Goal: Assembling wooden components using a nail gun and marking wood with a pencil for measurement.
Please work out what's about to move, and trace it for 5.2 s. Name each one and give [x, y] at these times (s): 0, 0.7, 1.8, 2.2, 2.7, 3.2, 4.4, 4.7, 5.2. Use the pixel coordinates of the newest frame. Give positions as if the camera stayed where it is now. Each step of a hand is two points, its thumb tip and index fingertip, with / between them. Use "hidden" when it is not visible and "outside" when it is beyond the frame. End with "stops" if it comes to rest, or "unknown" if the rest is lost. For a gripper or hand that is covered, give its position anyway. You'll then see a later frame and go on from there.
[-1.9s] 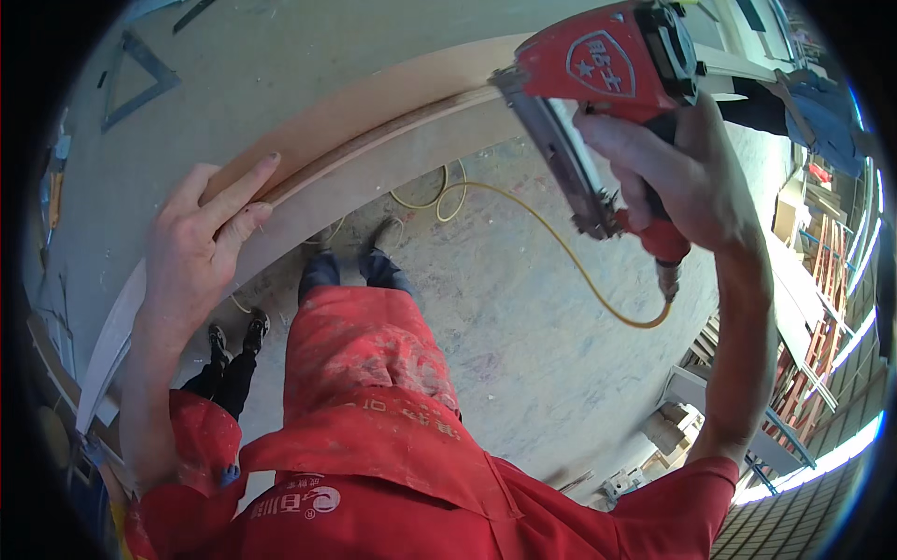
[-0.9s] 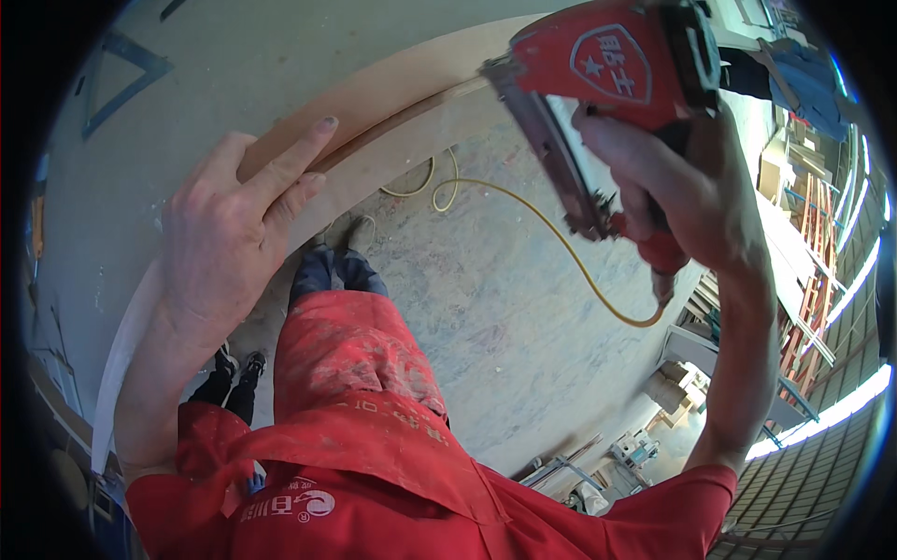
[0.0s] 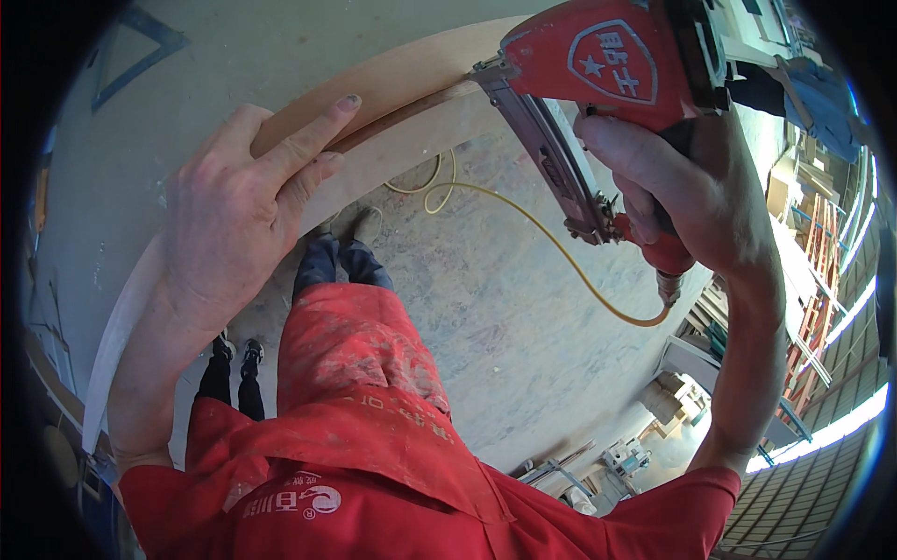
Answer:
red pneumatic nail gun: [617, 119] [572, 173] [554, 169] [554, 164] [512, 183] [437, 215] [335, 264] [340, 262] [328, 266]
left hand: [319, 168]/[349, 104] [205, 269]/[206, 221] [206, 271]/[204, 223] [207, 272]/[205, 225] [208, 269]/[207, 222] [207, 265]/[206, 215] [171, 306]/[160, 269] stops
right hand: [596, 125]/[593, 123] [545, 172]/[565, 229] [521, 172]/[563, 219] [528, 175]/[563, 219] [474, 205]/[516, 230] [395, 249]/[426, 204] [303, 296]/[340, 256] [304, 298]/[342, 255] [301, 293]/[364, 306]

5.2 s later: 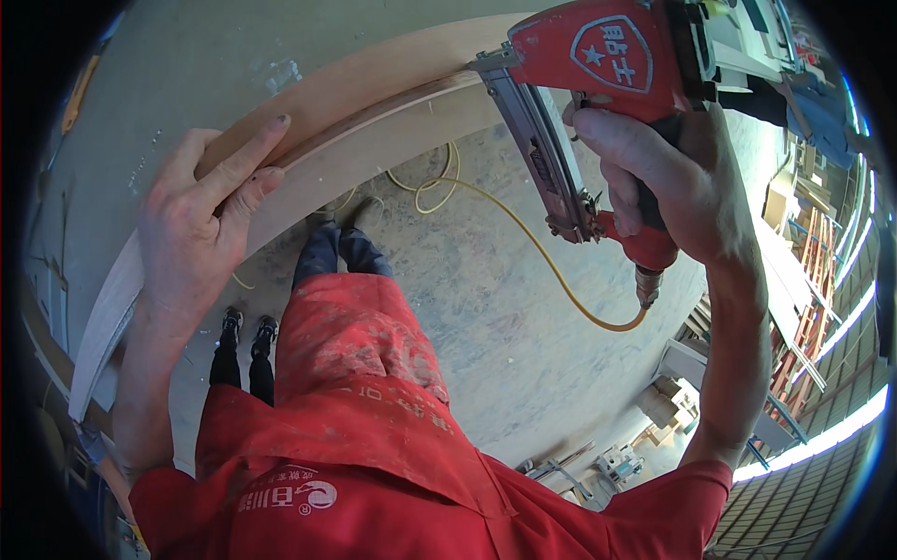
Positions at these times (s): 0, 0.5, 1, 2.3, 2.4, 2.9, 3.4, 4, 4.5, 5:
red pneumatic nail gun: [607, 112] [580, 138] [528, 153] [420, 196] [422, 194] [423, 181] [429, 187] [422, 201] [426, 198] [412, 202]
left hand: [268, 182]/[282, 124] [211, 230]/[211, 166] [180, 260]/[177, 210] [184, 257]/[180, 207] [183, 257]/[179, 207] [178, 258]/[174, 206] [130, 308]/[133, 254] stops
right hand: [592, 121]/[600, 161] [554, 147]/[574, 208] [498, 153]/[535, 220] [389, 210]/[429, 256] [390, 212]/[432, 254] [386, 206]/[421, 197] [392, 196]/[426, 205] [398, 200]/[445, 258] [392, 201]/[439, 244] [376, 215]/[437, 251]

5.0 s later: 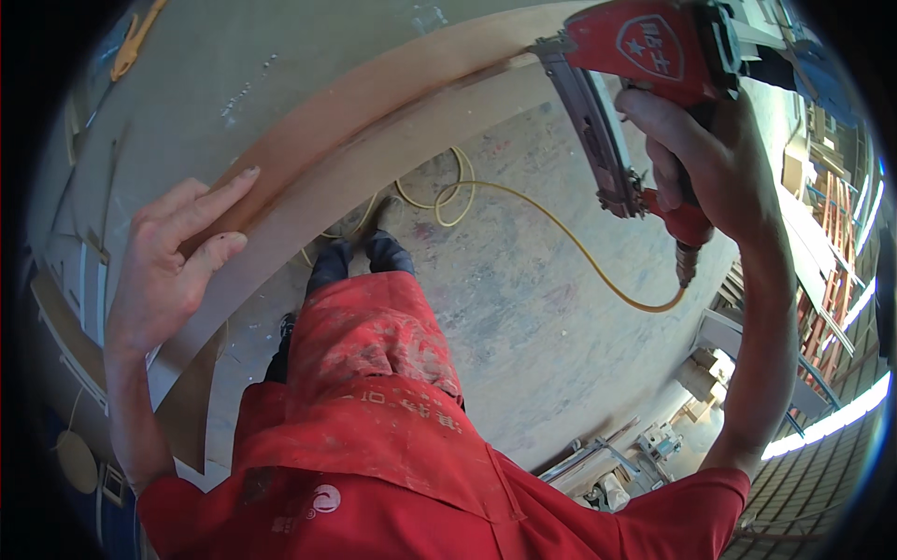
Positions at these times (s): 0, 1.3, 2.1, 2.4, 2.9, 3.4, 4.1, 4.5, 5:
red pneumatic nail gun: [648, 101] [565, 139] [565, 129] [492, 159] [489, 155] [491, 165] [335, 251] [332, 248] [316, 266]
left hand: [224, 248]/[247, 172] [204, 270]/[232, 193] [208, 263]/[240, 186] [208, 252]/[244, 181] [213, 248]/[249, 175] [195, 282]/[201, 211] [165, 330]/[161, 287] stops
right hand: [636, 101]/[648, 141] [559, 149]/[542, 135] [543, 127]/[540, 117] [465, 181]/[467, 164] [457, 169]/[466, 152] [457, 175]/[482, 179] [315, 265]/[378, 306] [314, 269]/[376, 295] [293, 292]/[338, 286]

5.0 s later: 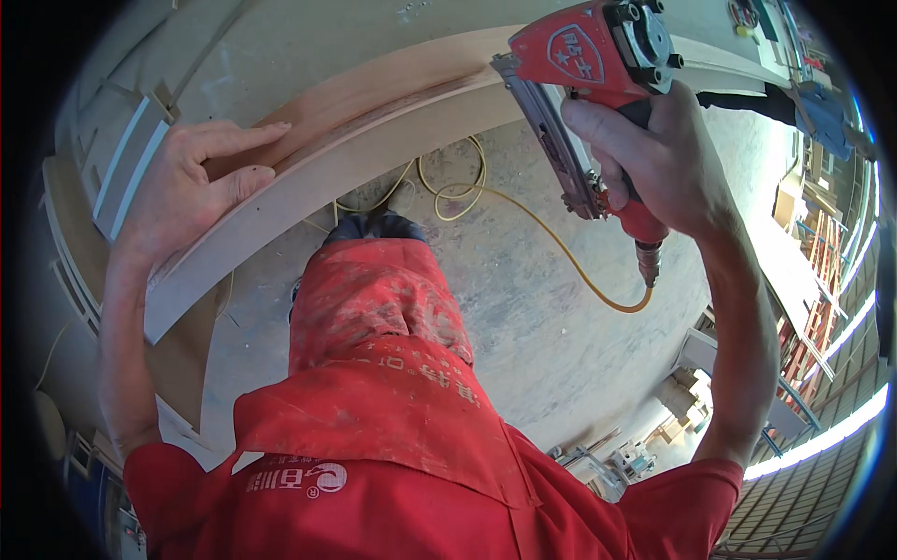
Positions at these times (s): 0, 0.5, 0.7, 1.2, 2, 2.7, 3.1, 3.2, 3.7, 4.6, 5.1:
red pneumatic nail gun: [596, 105] [537, 119] [540, 118] [543, 118] [542, 117] [541, 137] [537, 135] [539, 136] [544, 134] [460, 156] [456, 159]
left hand: [263, 179]/[276, 130] [266, 174]/[285, 126] [263, 175]/[285, 121] [207, 221]/[216, 170] [179, 241]/[205, 184] [189, 228]/[221, 170] [187, 234]/[218, 174] [189, 236]/[218, 175] [189, 239]/[216, 178] [197, 237]/[227, 171] [199, 239]/[228, 175]
right hand: [579, 113]/[580, 133] [525, 132]/[523, 138] [523, 127]/[527, 137] [525, 121]/[538, 141] [524, 120]/[548, 178] [529, 132]/[545, 197] [521, 130]/[539, 183] [525, 133]/[538, 182] [534, 135]/[550, 183] [441, 164]/[469, 212] [439, 161]/[470, 206]

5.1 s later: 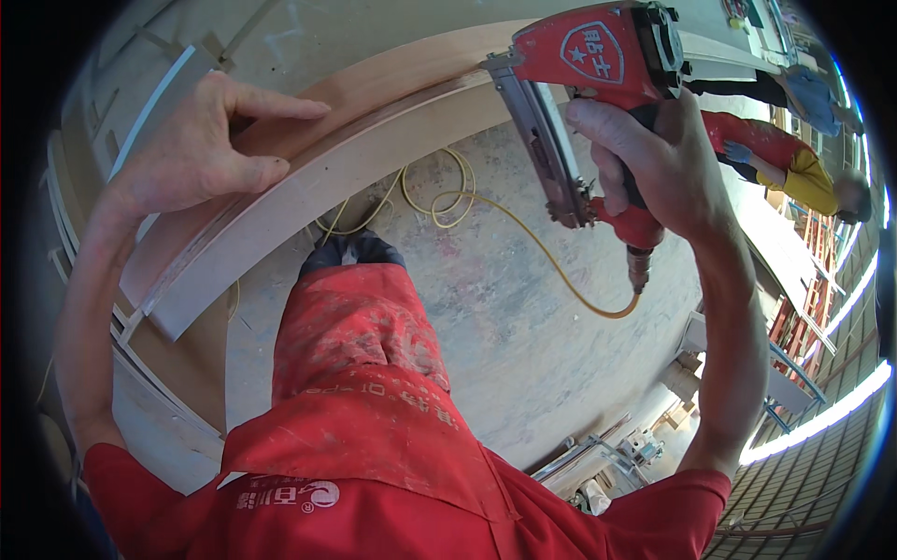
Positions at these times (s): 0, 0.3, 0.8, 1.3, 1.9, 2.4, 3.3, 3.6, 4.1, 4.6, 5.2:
red pneumatic nail gun: [591, 109] [556, 115] [519, 121] [521, 120] [518, 114] [521, 117] [525, 124] [482, 151] [492, 163] [482, 302] [533, 314]
left hand: [279, 179]/[309, 120] [203, 235]/[215, 175] [185, 254]/[193, 203] [190, 246]/[200, 204] [169, 257]/[187, 218] [182, 246]/[197, 212] [175, 271]/[177, 238] [176, 268]/[179, 237] [173, 267]/[176, 233] [405, 369]/[422, 342] [473, 342]/[488, 303]
right hand: [586, 107]/[592, 150] [541, 126]/[551, 150] [504, 130]/[523, 167] [495, 127]/[518, 147] [490, 121]/[515, 138] [503, 123]/[527, 135] [505, 133]/[527, 146] [458, 164]/[491, 194] [487, 170]/[491, 195] [506, 285]/[482, 285] [550, 303]/[536, 304]

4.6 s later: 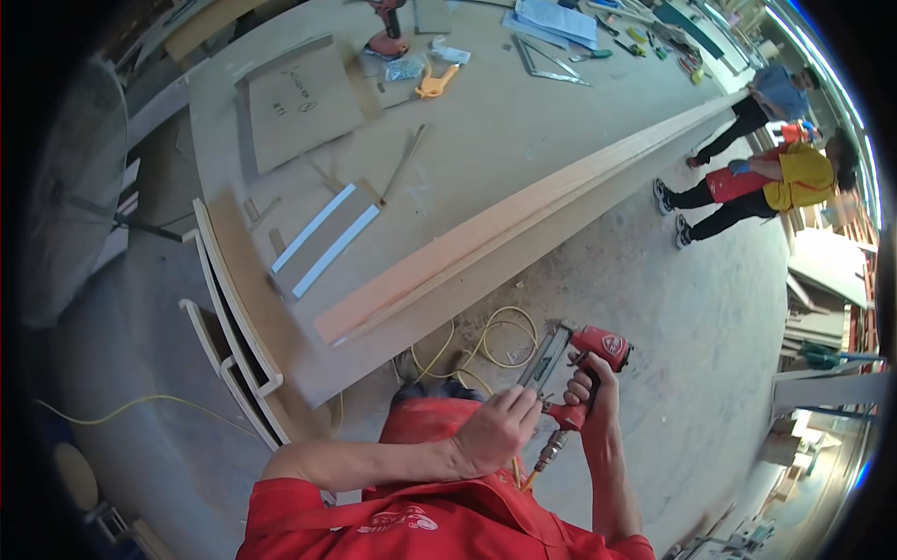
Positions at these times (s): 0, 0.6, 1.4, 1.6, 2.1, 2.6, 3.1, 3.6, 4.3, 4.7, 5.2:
red pneumatic nail gun: [577, 370] [617, 384] [579, 414] [566, 415] [566, 400] [572, 389] [595, 385] [619, 374] [610, 355] [582, 350] [592, 326]
orange strip of nails: hidden hidden hidden hidden hidden [437, 310] [584, 355] [591, 352] [579, 323] [575, 312] [570, 296]
left hand: [525, 426]/[538, 401] [574, 412]/[582, 378] [397, 323]/[395, 332] [358, 279]/[349, 282] [359, 278]/[353, 269] [445, 317]/[432, 304] [586, 361]/[577, 352] [591, 364]/[582, 356] [575, 340]/[568, 323] [555, 311]/[542, 305] [529, 370]/[545, 355]
right hand: [592, 352]/[575, 357] [629, 372]/[618, 375] [589, 406]/[578, 405] [581, 409]/[570, 407] [578, 393]/[567, 397] [578, 381]/[567, 385] [603, 381]/[586, 377] [626, 368]/[612, 367] [615, 348]/[601, 352] [594, 337]/[571, 334] [610, 314]/[590, 308]

